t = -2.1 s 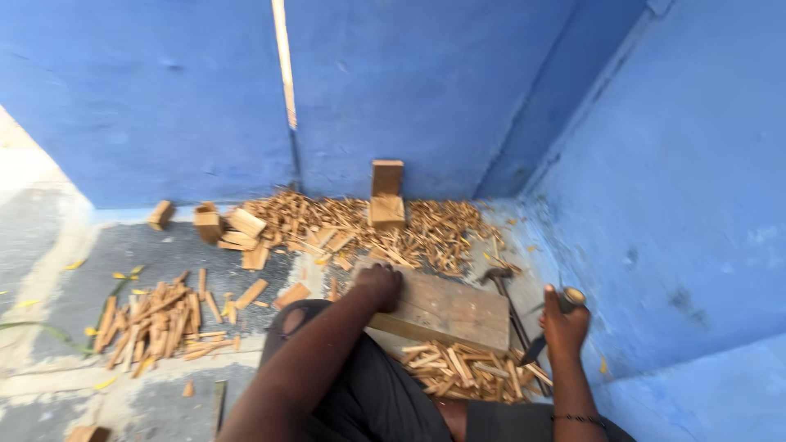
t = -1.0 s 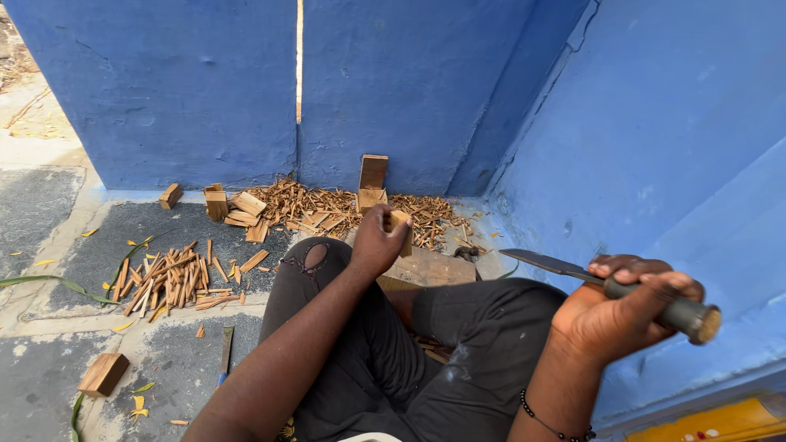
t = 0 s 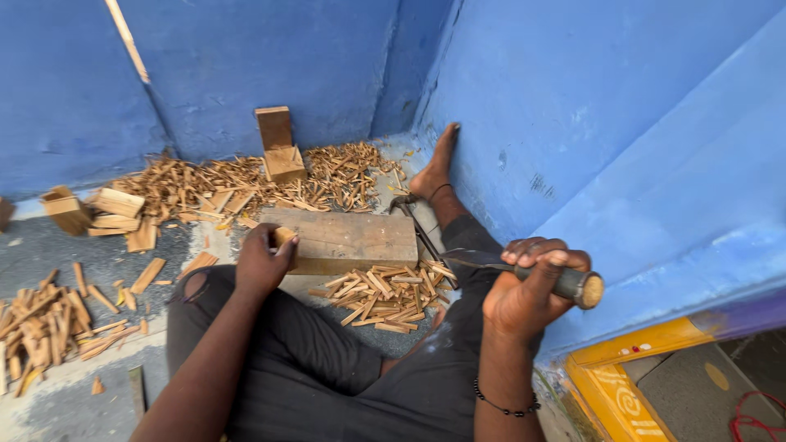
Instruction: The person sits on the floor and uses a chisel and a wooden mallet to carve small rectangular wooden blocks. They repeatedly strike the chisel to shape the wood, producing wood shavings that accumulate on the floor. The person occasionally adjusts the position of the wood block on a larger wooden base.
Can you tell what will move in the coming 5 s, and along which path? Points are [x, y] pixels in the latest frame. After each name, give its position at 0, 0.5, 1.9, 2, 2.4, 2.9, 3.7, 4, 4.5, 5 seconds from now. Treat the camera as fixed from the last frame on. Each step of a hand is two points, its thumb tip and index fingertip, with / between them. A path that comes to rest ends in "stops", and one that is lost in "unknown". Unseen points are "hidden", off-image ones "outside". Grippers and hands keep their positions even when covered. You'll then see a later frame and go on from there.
chisel knife with dark round handle: [526, 273] [467, 254] [446, 237] [445, 239] [433, 256] [392, 256] [399, 265] [419, 262] [427, 268] [420, 264]
small wooden block: [286, 239] [292, 249] [314, 230] [314, 230] [314, 231] [369, 247] [391, 230] [430, 219] [436, 224] [419, 223]
small flat wooden slab: [280, 238] [288, 241] [311, 219] [311, 219] [312, 220] [364, 237] [364, 234] [298, 207] hidden hidden
large wooden base plank: [336, 241] [336, 241] [336, 241] [336, 241] [336, 241] [336, 241] [336, 241] [336, 241] [353, 236] [352, 232]
left hand: [296, 239]/[276, 230] [300, 248]/[282, 237] [315, 222]/[301, 220] [316, 224]/[301, 222] [317, 227]/[310, 222] [364, 243]/[368, 243] [349, 225]/[363, 233] [276, 203]/[296, 209] [350, 244]/[334, 208] [349, 259]/[372, 213]
right hand: [557, 255]/[552, 262] [483, 237]/[484, 245] [460, 222]/[457, 234] [457, 223]/[455, 235] [447, 223]/[443, 238] [368, 256]/[372, 245] [397, 235]/[392, 234] [438, 227]/[428, 231] [450, 225]/[434, 231] [430, 228]/[427, 234]

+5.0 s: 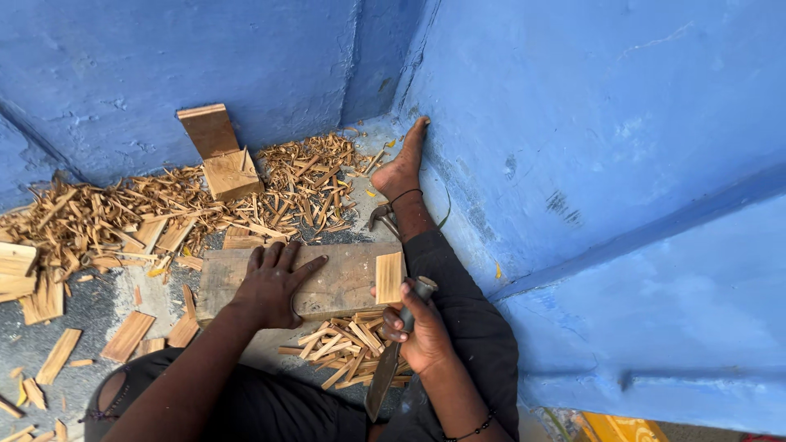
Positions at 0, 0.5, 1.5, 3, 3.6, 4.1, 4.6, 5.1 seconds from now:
chisel knife with dark round handle: [397, 340] [406, 331] [404, 287] [379, 233] [383, 237] [385, 247] [395, 246] [388, 246]
small wooden block: [389, 277] [389, 301] [333, 283] hidden [352, 281] stops
large wooden base plank: [302, 281] [285, 291] [265, 294] stops
left hand: [301, 325]/[325, 255] [288, 334]/[311, 263] [334, 288]/[335, 282] [347, 291]/[355, 274] [346, 287]/[349, 275] stops
right hand: [405, 289]/[402, 288] [391, 323]/[384, 292] [386, 257]/[391, 265] [349, 233]/[357, 240] [352, 236]/[361, 241] [360, 256]/[365, 251] [371, 250]/[377, 242] [362, 241]/[370, 245]

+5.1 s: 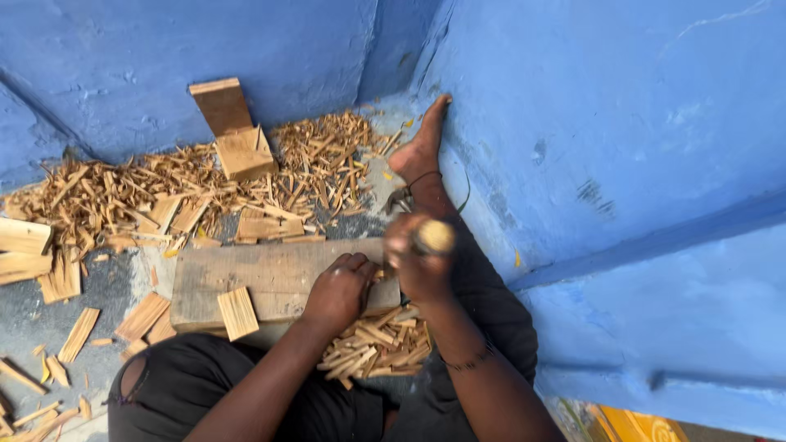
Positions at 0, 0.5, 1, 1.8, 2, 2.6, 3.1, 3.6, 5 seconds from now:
chisel knife with dark round handle: [424, 243] [423, 242] [403, 238] [410, 232] [409, 232] [415, 232] [432, 241] [414, 233] [405, 233]
right hand: [397, 238]/[404, 241] [393, 232]/[401, 236] [378, 233]/[384, 239] [378, 221]/[391, 228] [375, 223]/[388, 231] [382, 223]/[391, 234] [393, 233]/[404, 237] [379, 228]/[393, 229] [375, 226]/[384, 235]

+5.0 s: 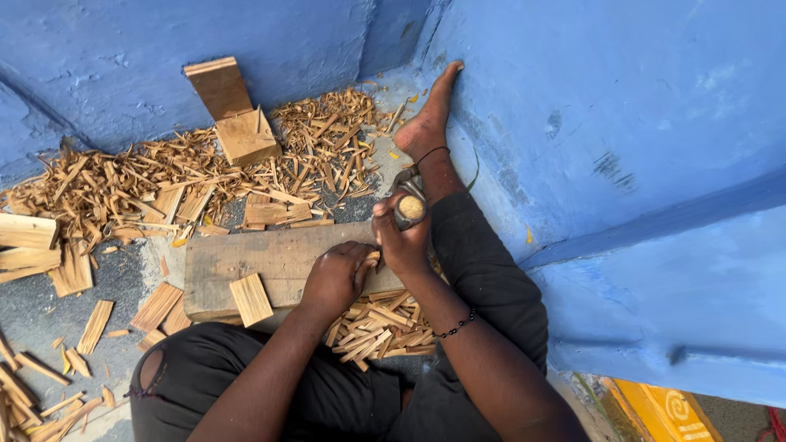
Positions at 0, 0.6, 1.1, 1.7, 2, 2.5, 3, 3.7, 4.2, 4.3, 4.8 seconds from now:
chisel knife with dark round handle: [408, 214] [429, 230] [417, 229] [414, 227] [415, 224] [422, 231] [425, 238] [424, 241] [417, 229] [407, 220] [419, 227]
right hand: [376, 207]/[386, 216] [409, 219]/[414, 225] [383, 221]/[399, 228] [376, 227]/[392, 232] [374, 218]/[393, 225] [385, 229]/[401, 230] [381, 231]/[397, 229] [388, 240]/[400, 240] [371, 220]/[391, 223] [366, 212]/[385, 216] [381, 222]/[396, 224]

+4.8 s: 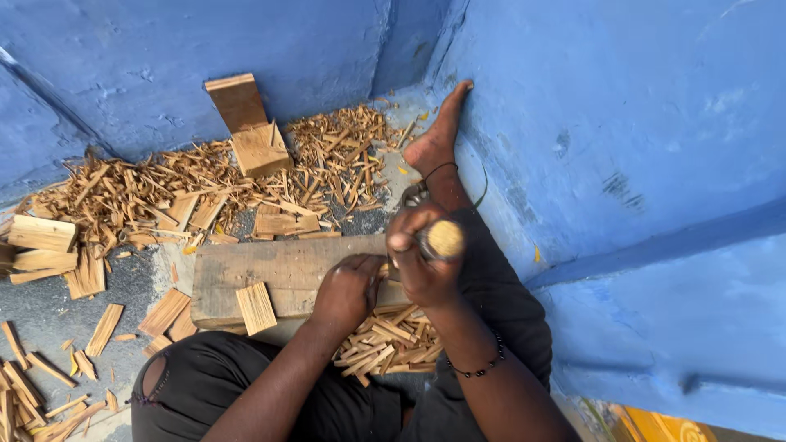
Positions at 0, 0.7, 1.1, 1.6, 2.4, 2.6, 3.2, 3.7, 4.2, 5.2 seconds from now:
chisel knife with dark round handle: [432, 244] [422, 233] [411, 231] [418, 234] [417, 240] [419, 240] [430, 256] [411, 243] [420, 248] [408, 234]
left hand: [375, 276]/[381, 260] [374, 278]/[380, 263] [367, 286]/[376, 264] [381, 280]/[377, 268] [381, 284]/[380, 268] [381, 283]/[379, 270] [376, 277]/[374, 268] [377, 282]/[376, 271] stops
right hand: [395, 238]/[409, 240] [381, 226]/[395, 232] [378, 228]/[392, 235] [389, 225]/[403, 232] [383, 240]/[393, 243] [382, 238]/[394, 240] [388, 251]/[403, 247] [375, 240]/[392, 242] [387, 237]/[402, 242] [372, 232]/[390, 238]

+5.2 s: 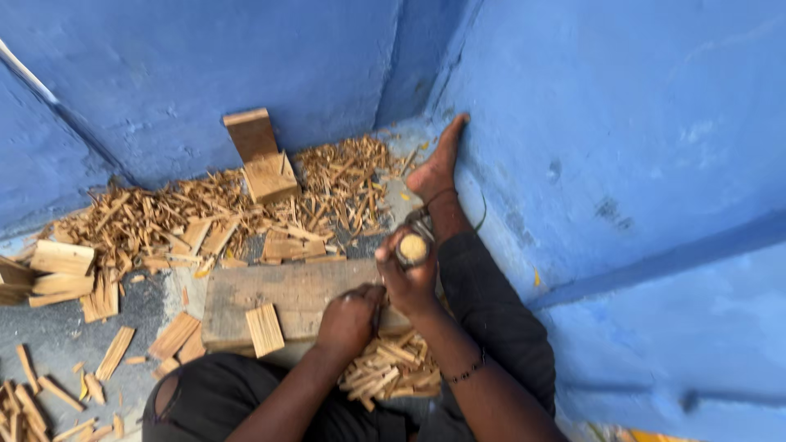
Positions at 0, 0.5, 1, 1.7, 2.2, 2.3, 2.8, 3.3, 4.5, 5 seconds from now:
chisel knife with dark round handle: [409, 253] [409, 254] [430, 257] [417, 260] [428, 276] [421, 272] [409, 256] [412, 259] [423, 271] [489, 273]
left hand: [378, 303]/[381, 295] [371, 302]/[380, 285] [385, 298]/[383, 291] [385, 299]/[382, 292] [380, 301]/[382, 289] [379, 301]/[381, 289] [378, 295]/[379, 285] [376, 303]/[379, 297] [377, 309]/[376, 286] [399, 304]/[395, 265]
right hand: [375, 252]/[392, 258] [380, 249]/[391, 259] [409, 249]/[415, 257] [387, 255]/[398, 261] [397, 282]/[406, 278] [380, 265]/[398, 266] [378, 251]/[394, 251] [380, 248]/[392, 252] [419, 245]/[425, 249] [502, 244]/[498, 252]

